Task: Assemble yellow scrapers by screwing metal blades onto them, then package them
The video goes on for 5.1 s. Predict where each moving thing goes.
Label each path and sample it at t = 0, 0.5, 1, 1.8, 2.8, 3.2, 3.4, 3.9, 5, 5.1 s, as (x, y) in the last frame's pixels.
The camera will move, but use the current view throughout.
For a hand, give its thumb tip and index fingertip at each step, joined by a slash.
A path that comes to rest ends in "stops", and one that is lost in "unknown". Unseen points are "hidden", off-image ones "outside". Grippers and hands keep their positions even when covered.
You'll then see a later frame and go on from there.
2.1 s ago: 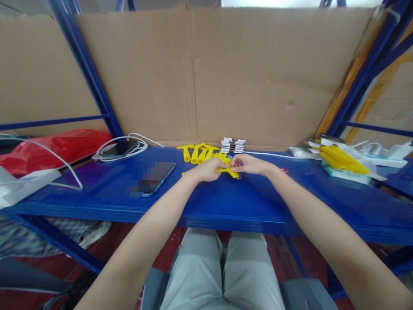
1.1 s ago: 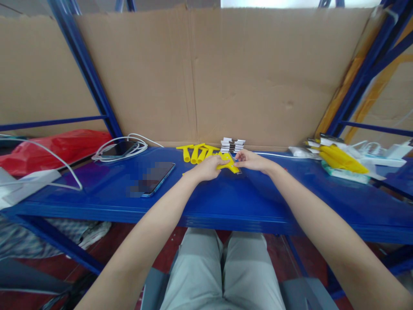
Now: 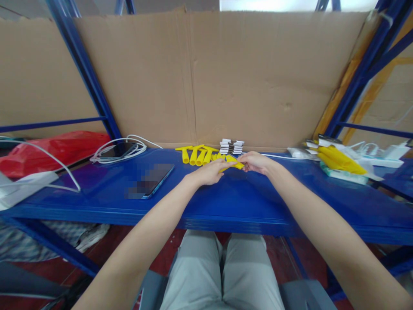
yellow plastic scraper: (225, 168) (225, 167) (224, 166) (215, 174) (216, 176) (215, 173) (214, 172) (214, 173) (215, 178) (214, 179)
left hand: (222, 173)/(236, 163) (227, 170)/(237, 163) (225, 167)/(236, 157) (230, 163)/(228, 152) (231, 169)/(229, 158) (228, 165)/(225, 154) (227, 163)/(225, 152) (227, 163)/(226, 152) (230, 169)/(227, 156) (229, 169)/(227, 156)
right hand: (236, 163)/(238, 163) (235, 163)/(237, 163) (236, 155)/(236, 156) (243, 164)/(245, 165) (242, 164)/(244, 162) (242, 163)/(242, 160) (241, 161)/(238, 159) (239, 159)/(238, 160) unknown

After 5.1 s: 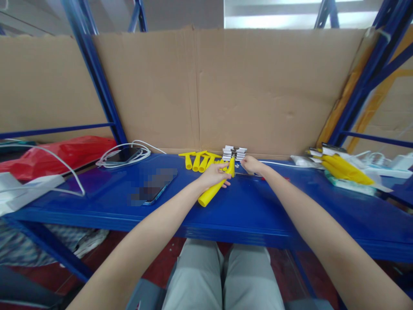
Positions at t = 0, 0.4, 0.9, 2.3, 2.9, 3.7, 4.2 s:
right hand: (241, 161)/(239, 166) (239, 161)/(242, 165) (236, 166)/(237, 171) (235, 165)/(234, 167) (236, 164)/(235, 166) (233, 165)/(237, 163) (238, 157)/(242, 161)

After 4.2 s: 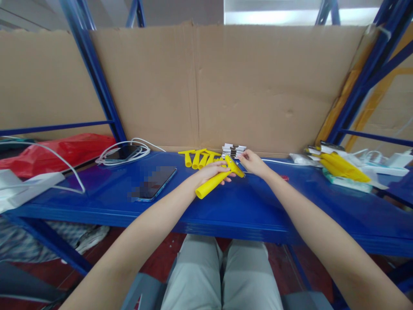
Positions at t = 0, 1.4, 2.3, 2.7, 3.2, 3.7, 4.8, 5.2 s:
yellow plastic scraper: (217, 179) (215, 177) (215, 179) (216, 180) (216, 180) (216, 181) (209, 177) (208, 178)
red-handled screwdriver: (282, 177) (268, 173) (269, 168) (269, 168) (269, 167) (269, 168) (260, 166) (260, 166)
left hand: (231, 170)/(232, 163) (226, 165)/(226, 159) (226, 168)/(224, 160) (228, 169)/(225, 160) (229, 171)/(226, 160) (230, 171)/(228, 161) (220, 165)/(219, 155) (219, 166)/(218, 156)
right hand: (238, 155)/(241, 159) (269, 175)/(272, 177) (271, 172)/(276, 171) (271, 172)/(277, 171) (271, 172)/(277, 171) (271, 172)/(277, 171) (263, 170)/(266, 168) (265, 170)/(269, 171)

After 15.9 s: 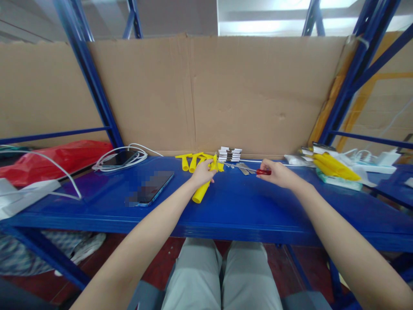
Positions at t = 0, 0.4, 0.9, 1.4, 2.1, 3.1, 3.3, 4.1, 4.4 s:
red-handled screwdriver: (252, 171) (251, 170) (252, 171) (252, 171) (252, 172) (255, 177) stops
right hand: (257, 175)/(263, 173) (257, 174)/(260, 175) (258, 177)/(262, 172) (258, 174)/(262, 175) (259, 176)/(264, 175) (263, 181)/(266, 180) (261, 184)/(265, 183) (268, 182)/(265, 183) (267, 177)/(262, 178)

